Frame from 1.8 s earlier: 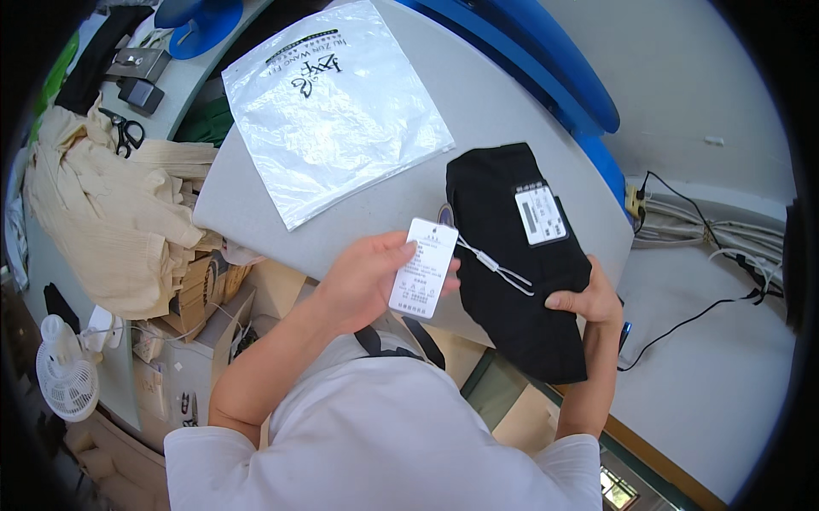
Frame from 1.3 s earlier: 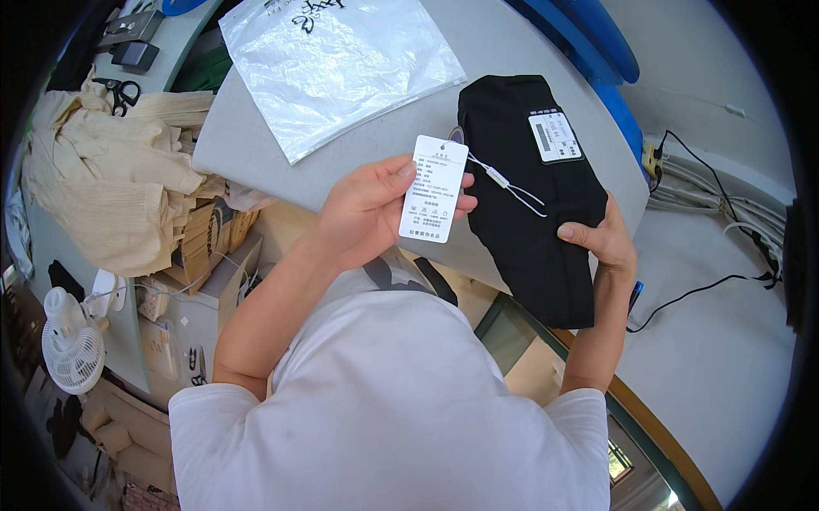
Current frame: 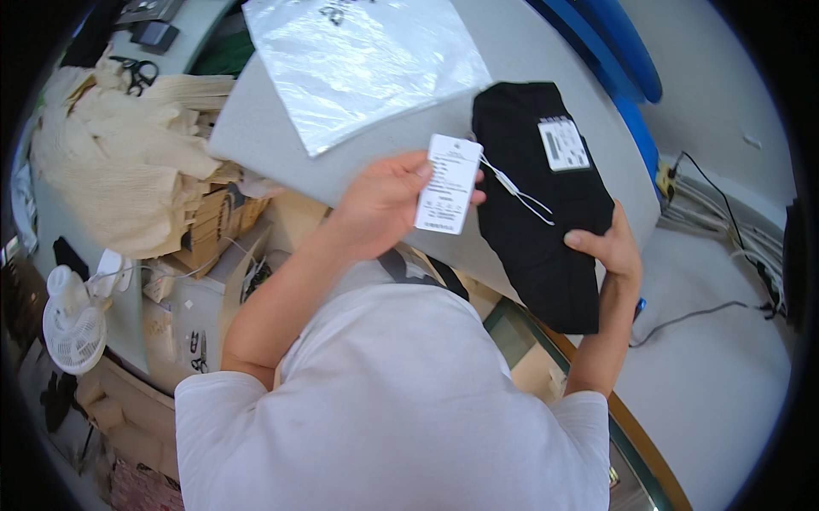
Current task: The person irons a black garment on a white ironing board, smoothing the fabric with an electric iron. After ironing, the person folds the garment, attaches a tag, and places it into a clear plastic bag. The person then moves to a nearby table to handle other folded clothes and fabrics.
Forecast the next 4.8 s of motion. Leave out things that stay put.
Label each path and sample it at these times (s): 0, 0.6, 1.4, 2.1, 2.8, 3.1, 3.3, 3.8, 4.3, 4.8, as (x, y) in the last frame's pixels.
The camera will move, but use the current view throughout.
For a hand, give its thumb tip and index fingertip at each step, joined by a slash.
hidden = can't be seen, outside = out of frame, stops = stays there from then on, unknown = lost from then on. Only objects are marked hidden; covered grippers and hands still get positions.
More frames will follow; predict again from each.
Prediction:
black garment with tags: (543, 204) (516, 215) (512, 223) (516, 238) (512, 235) (503, 211) (472, 203) (484, 201) (550, 237) (542, 234)
clear plastic bag with logo: (362, 57) (362, 57) (367, 41) (377, 47) (366, 58) (371, 47) (378, 46) (443, 64) (532, 109) (582, 193)
left hand: (436, 165)/(469, 160) (379, 147)/(384, 132) (380, 139)/(381, 133) (385, 137)/(384, 133) (389, 156)/(396, 146) (388, 138)/(422, 98) (384, 129)/(423, 78) (452, 175)/(520, 142) (471, 214)/(552, 201) (514, 251)/(576, 246)
right hand: (567, 242)/(569, 195) (537, 247)/(535, 226) (534, 263)/(533, 244) (537, 275)/(534, 254) (531, 279)/(529, 258) (514, 266)/(514, 238) (487, 248)/(486, 228) (501, 229)/(503, 206) (574, 253)/(562, 206) (559, 227)/(561, 208)

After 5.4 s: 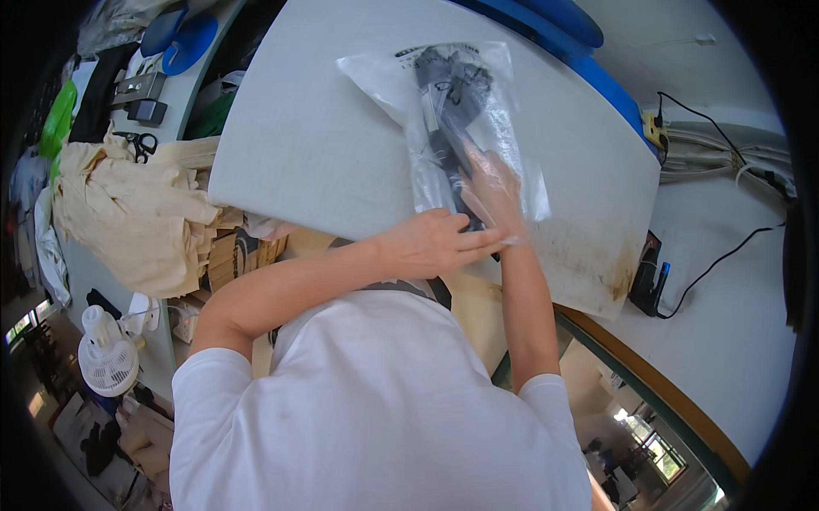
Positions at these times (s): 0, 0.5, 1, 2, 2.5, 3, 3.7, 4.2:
black garment with tags: (457, 134) (423, 137) (419, 139) (398, 135) (424, 122) stops
clear plastic bag with logo: (457, 130) (419, 133) (417, 133) (400, 131) (421, 118) stops
left hand: (457, 257)/(504, 244) (436, 243)/(477, 223) (437, 246)/(469, 220) (423, 250)/(458, 223) (428, 241)/(461, 213) (417, 237)/(449, 205) (421, 238)/(447, 209) (417, 232)/(430, 205)
right hand: (474, 175)/(468, 143) (440, 153)/(449, 119) (436, 152)/(442, 125) (416, 109)/(418, 89) (459, 83)/(475, 79) (420, 130)/(449, 97) (369, 105)/(367, 82) (387, 182)/(382, 149)

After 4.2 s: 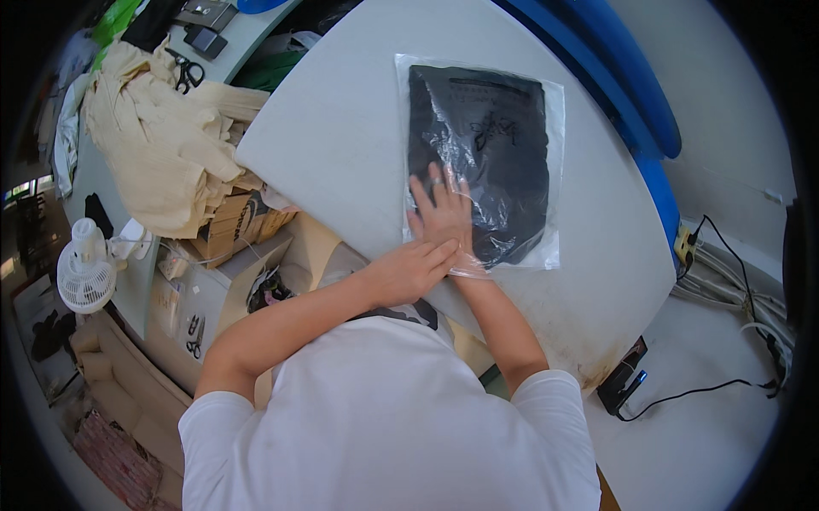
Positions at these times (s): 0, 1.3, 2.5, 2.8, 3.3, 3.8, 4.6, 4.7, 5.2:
black garment with tags: (477, 162) (480, 157) (473, 136) (491, 162) (489, 167) (479, 122) (482, 139) (486, 136) (477, 148)
clear plastic bag with logo: (480, 164) (481, 162) (475, 139) (493, 164) (491, 170) (482, 127) (485, 143) (488, 139) (480, 152)
left hand: (431, 273)/(455, 253) (437, 278)/(455, 259) (427, 246)/(442, 223) (430, 253)/(443, 229) (440, 265)/(451, 242) (419, 204)/(431, 183) (406, 219)/(401, 218) (447, 236)/(437, 237) (512, 257)/(505, 271)
right hand: (421, 209)/(429, 176) (424, 109)/(431, 84) (531, 165)/(541, 164) (522, 226)/(531, 226) (519, 235)/(528, 231) (513, 206)/(511, 207) (542, 228)/(538, 232) (534, 234)/(531, 241) (515, 255)/(511, 265)

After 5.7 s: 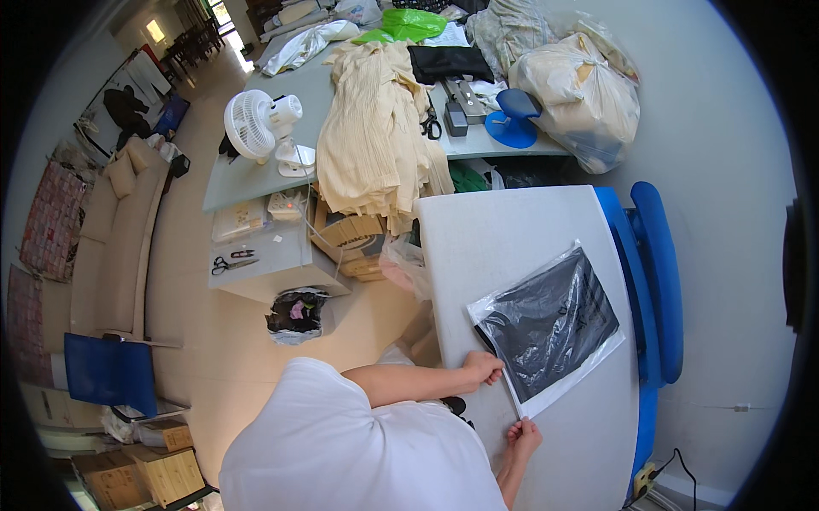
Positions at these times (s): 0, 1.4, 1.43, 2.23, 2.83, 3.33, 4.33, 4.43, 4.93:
black garment with tags: (548, 324) (545, 328) (546, 327) (549, 327) (546, 328) (546, 331) (289, 379) (262, 384) (167, 329)
clear plastic bag with logo: (548, 328) (545, 333) (546, 332) (548, 331) (545, 332) (545, 334) (287, 379) (261, 384) (165, 328)
left hand: (502, 365)/(498, 370) (479, 326)/(475, 331) (480, 327)/(476, 332) (490, 312)/(488, 319) (483, 316)/(476, 323) (516, 298)/(492, 296) (220, 377)/(227, 375) (200, 380)/(206, 378) (134, 326)/(138, 324)
right hand: (527, 417)/(522, 423) (492, 347)/(497, 341) (493, 348)/(497, 341) (495, 342)/(499, 340) (490, 349)/(492, 347) (581, 382)/(585, 391) (289, 350)/(286, 357) (262, 355)/(263, 363) (224, 315)/(227, 317)

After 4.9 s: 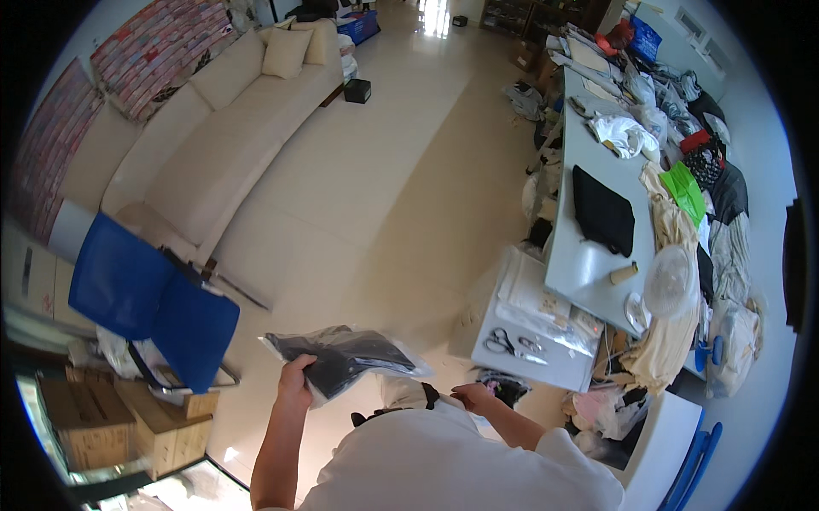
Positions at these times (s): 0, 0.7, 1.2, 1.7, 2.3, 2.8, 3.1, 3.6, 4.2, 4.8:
black garment with tags: (343, 358) (288, 154) (270, 83) (259, 98) stops
clear plastic bag with logo: (343, 358) (288, 154) (270, 83) (260, 97) stops
folded plain black fabric: (603, 211) (603, 211) (603, 211) (603, 211) (603, 211) (603, 211) (603, 211) (601, 175) (612, 136) (566, 36)
left hand: (312, 357)/(316, 352) (265, 122)/(268, 124) (255, 65)/(256, 66) (250, 116)/(249, 121) (359, 98)/(358, 101) (459, 109)/(458, 112) (514, 122)/(513, 125) (517, 118)/(516, 121) (524, 111)/(523, 115) (513, 46)/(513, 50)
right hand: (452, 384)/(451, 384) (420, 237)/(420, 237) (414, 131)/(412, 133) (377, 118)/(376, 123) (392, 148)/(390, 153) (506, 172)/(504, 176) (592, 204)/(595, 217) (608, 192)/(602, 203) (625, 145)/(622, 154) (581, 41)/(583, 50)

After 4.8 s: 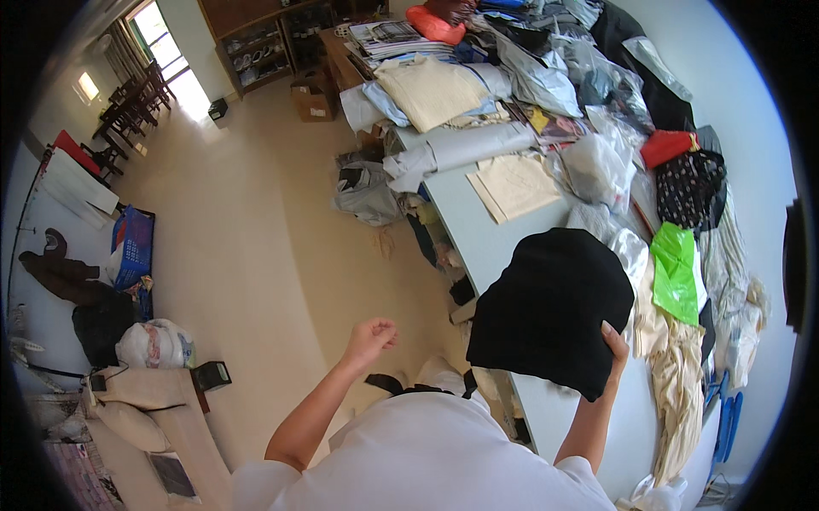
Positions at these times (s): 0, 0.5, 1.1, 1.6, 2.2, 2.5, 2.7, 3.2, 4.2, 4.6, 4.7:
folded plain black fabric: (553, 310) (468, 114) (423, 67) (398, 47) (409, 44) (411, 47) (415, 55) (424, 68) (387, 14) (390, 40) (382, 25)
stack of plaid fabric pieces: (392, 32) (392, 32) (392, 32) (400, 33) (400, 11) (389, 32) (388, 37) (397, 35) (318, 27) (321, 24) (331, 21)
left hand: (393, 327)/(396, 327) (367, 136)/(368, 137) (387, 40)/(405, 36) (392, 37)/(404, 38) (397, 17)/(402, 12) (384, 40)/(390, 38) (390, 38)/(398, 34) (406, 33)/(410, 29) (308, 31)/(314, 33) (302, 33)/(312, 32) (316, 31)/(326, 30)
right hand: (606, 329)/(596, 302) (519, 135)/(515, 134) (470, 96)/(468, 102) (431, 73)/(427, 75) (443, 65)/(437, 71) (442, 69)/(436, 74) (447, 77)/(440, 83) (449, 86)/(455, 99) (409, 1)/(410, 4) (420, 34)/(427, 29) (395, 31)/(400, 32)

